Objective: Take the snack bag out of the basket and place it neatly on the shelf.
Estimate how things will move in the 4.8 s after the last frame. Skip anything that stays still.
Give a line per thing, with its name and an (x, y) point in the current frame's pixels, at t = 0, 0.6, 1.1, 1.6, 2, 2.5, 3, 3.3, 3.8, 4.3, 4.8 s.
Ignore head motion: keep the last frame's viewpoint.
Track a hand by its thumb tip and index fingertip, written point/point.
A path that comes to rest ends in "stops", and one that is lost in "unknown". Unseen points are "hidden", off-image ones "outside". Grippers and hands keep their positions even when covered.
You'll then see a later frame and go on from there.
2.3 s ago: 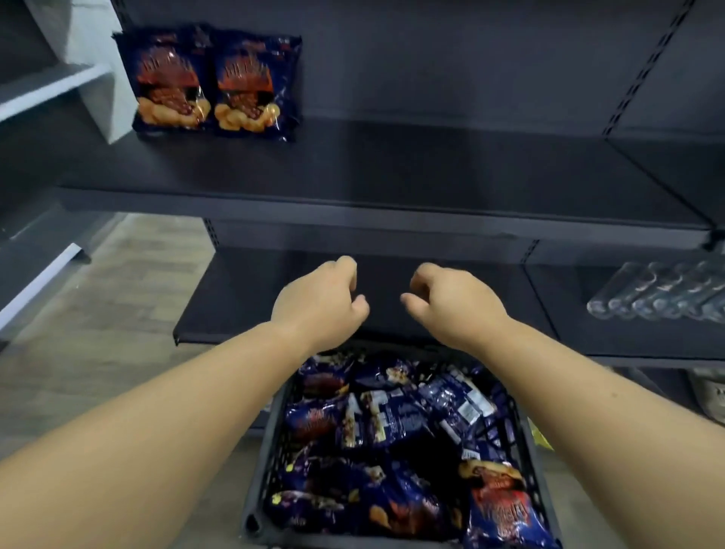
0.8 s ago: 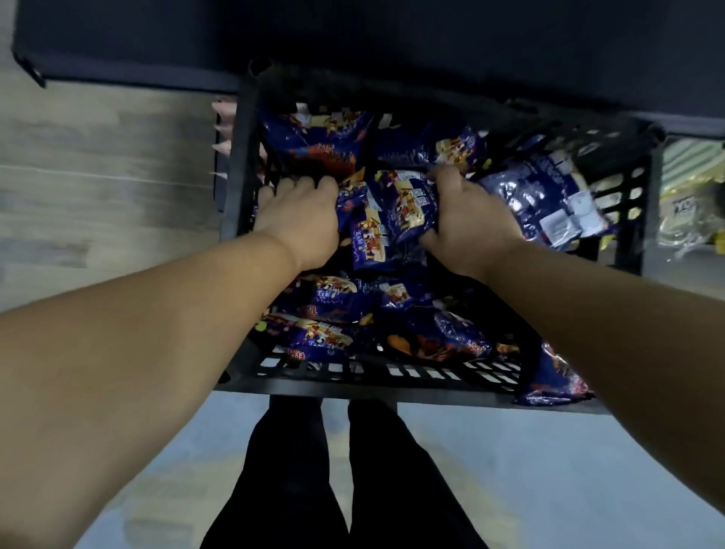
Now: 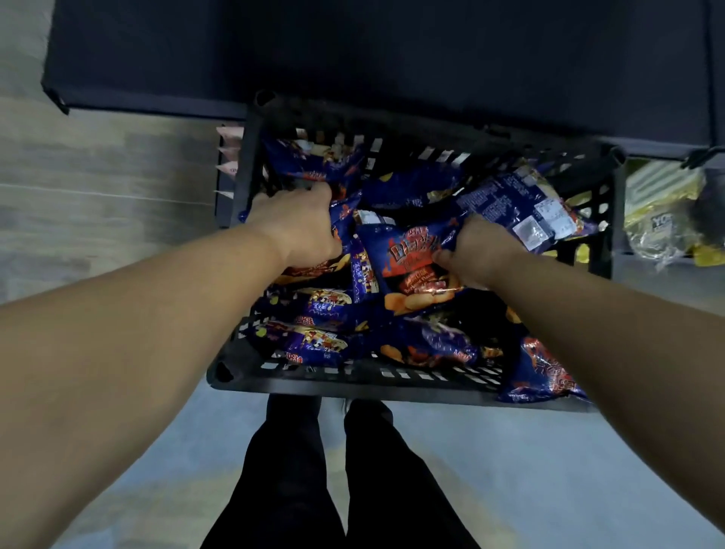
blue chip bag: (312, 249) (328, 244) (317, 226) (276, 47) hidden hidden hidden hidden hidden hidden hidden
blue chip bag: (412, 263) (419, 272) (445, 233) (582, 24) hidden hidden hidden hidden hidden hidden hidden
left hand: (345, 239)/(325, 204) (320, 266)/(334, 211) (322, 233)/(331, 165) outside unknown
right hand: (435, 249)/(466, 232) (408, 280)/(415, 217) (425, 233)/(442, 181) outside unknown

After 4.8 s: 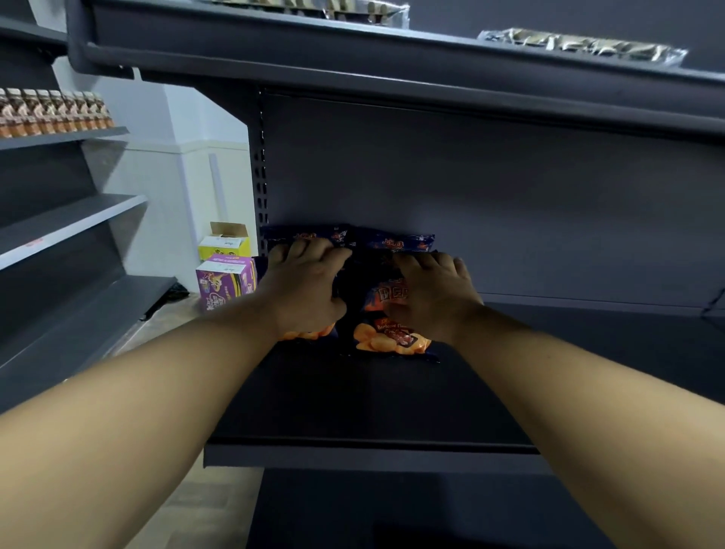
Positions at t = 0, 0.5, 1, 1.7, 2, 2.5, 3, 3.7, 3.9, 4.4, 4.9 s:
blue chip bag: (312, 308) (326, 309) stops
blue chip bag: (394, 311) (404, 324) stops
left hand: (346, 298)/(350, 239) (479, 342)/(463, 293) (693, 460)/(649, 420) outside outside outside outside outside outside outside outside
right hand: (384, 300)/(392, 243) (497, 344)/(502, 276) (719, 457)/(704, 416) outside outside outside outside outside outside outside outside

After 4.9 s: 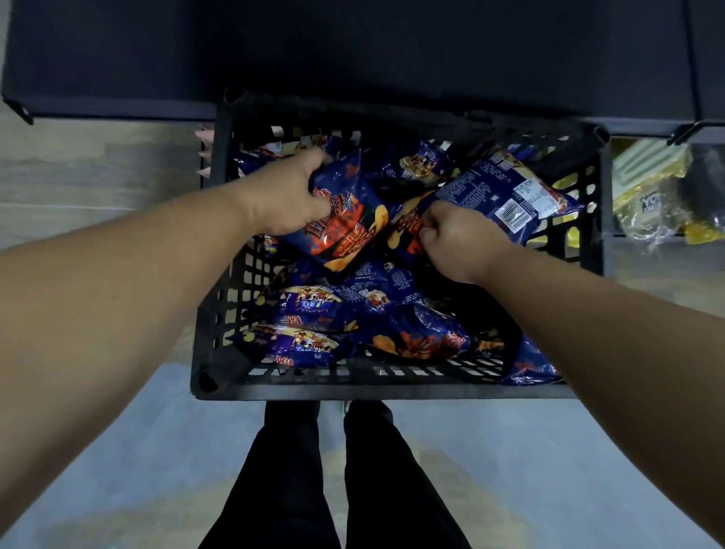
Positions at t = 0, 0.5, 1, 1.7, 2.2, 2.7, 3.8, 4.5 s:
blue chip bag: (338, 215) (345, 210) (315, 254) (318, 264) (288, 202) hidden hidden hidden
blue chip bag: (419, 333) (417, 329) (424, 275) (390, 249) (434, 173) outside hidden hidden
left hand: (331, 205)/(337, 169) (344, 180)/(352, 158) (330, 211)/(336, 207) (338, 235)/(328, 217) (365, 205)/(306, 128) unknown
right hand: (423, 226)/(423, 222) (409, 359)/(400, 296) (414, 245)/(435, 200) (373, 246)/(402, 242) (446, 177)/(455, 114) unknown

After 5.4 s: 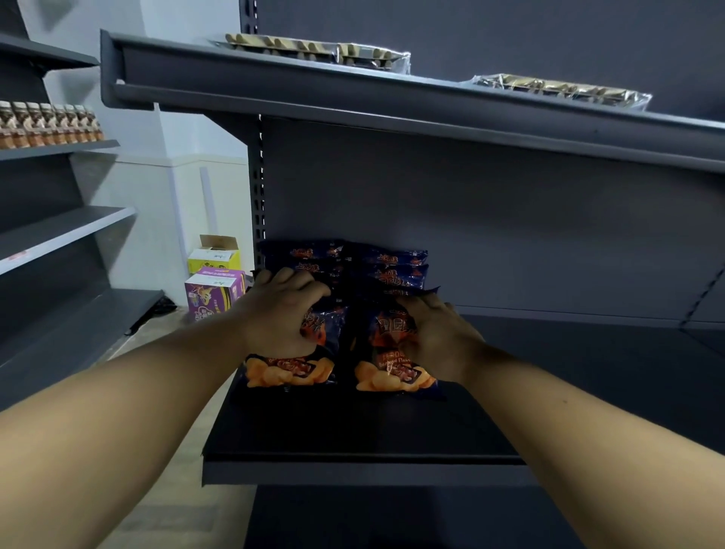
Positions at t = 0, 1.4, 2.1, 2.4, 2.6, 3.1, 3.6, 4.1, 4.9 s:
blue chip bag: (294, 345) (255, 335) stops
left hand: (323, 343)/(332, 284) (561, 397)/(533, 383) outside outside outside outside outside outside outside
right hand: (397, 340)/(395, 287) (585, 413)/(572, 354) outside outside outside outside outside outside outside

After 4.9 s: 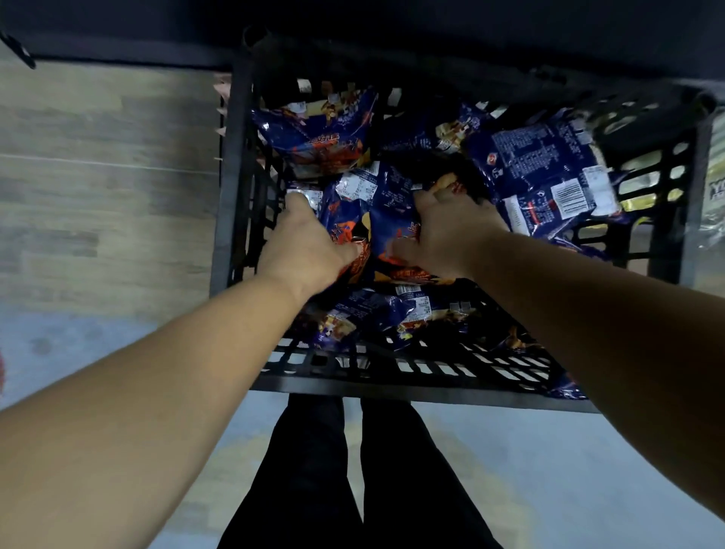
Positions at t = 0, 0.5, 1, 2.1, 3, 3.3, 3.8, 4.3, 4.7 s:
blue chip bag: (340, 240) (352, 240) (358, 188) hidden hidden hidden hidden hidden hidden
blue chip bag: (406, 243) (416, 248) (505, 185) hidden hidden hidden hidden hidden hidden
left hand: (362, 241)/(314, 209) (353, 253)/(331, 224) (366, 193)/(324, 91) unknown
right hand: (390, 240)/(419, 192) (411, 259)/(420, 207) (484, 206)/(504, 107) unknown

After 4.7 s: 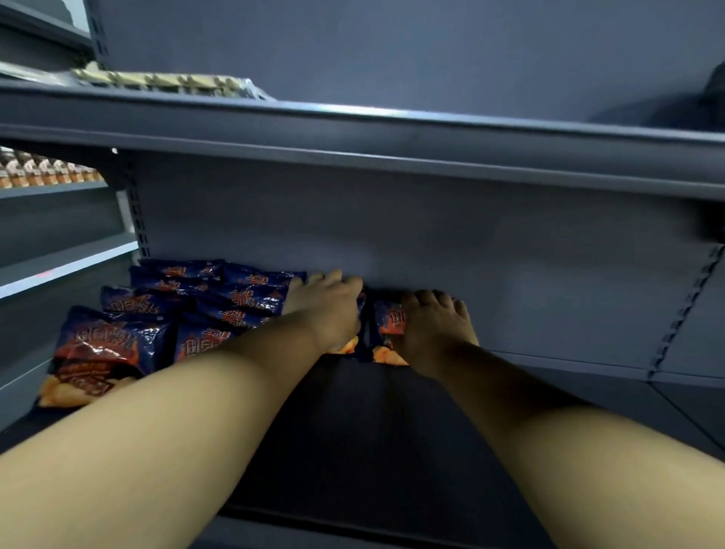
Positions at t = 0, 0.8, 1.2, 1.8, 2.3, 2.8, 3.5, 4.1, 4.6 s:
blue chip bag: (343, 326) (324, 332) stops
blue chip bag: (397, 331) (407, 341) stops
left hand: (356, 313)/(358, 279) (355, 492)/(343, 455) outside outside outside outside outside outside outside
right hand: (389, 329)/(402, 287) (372, 497)/(396, 458) outside outside outside outside outside outside outside

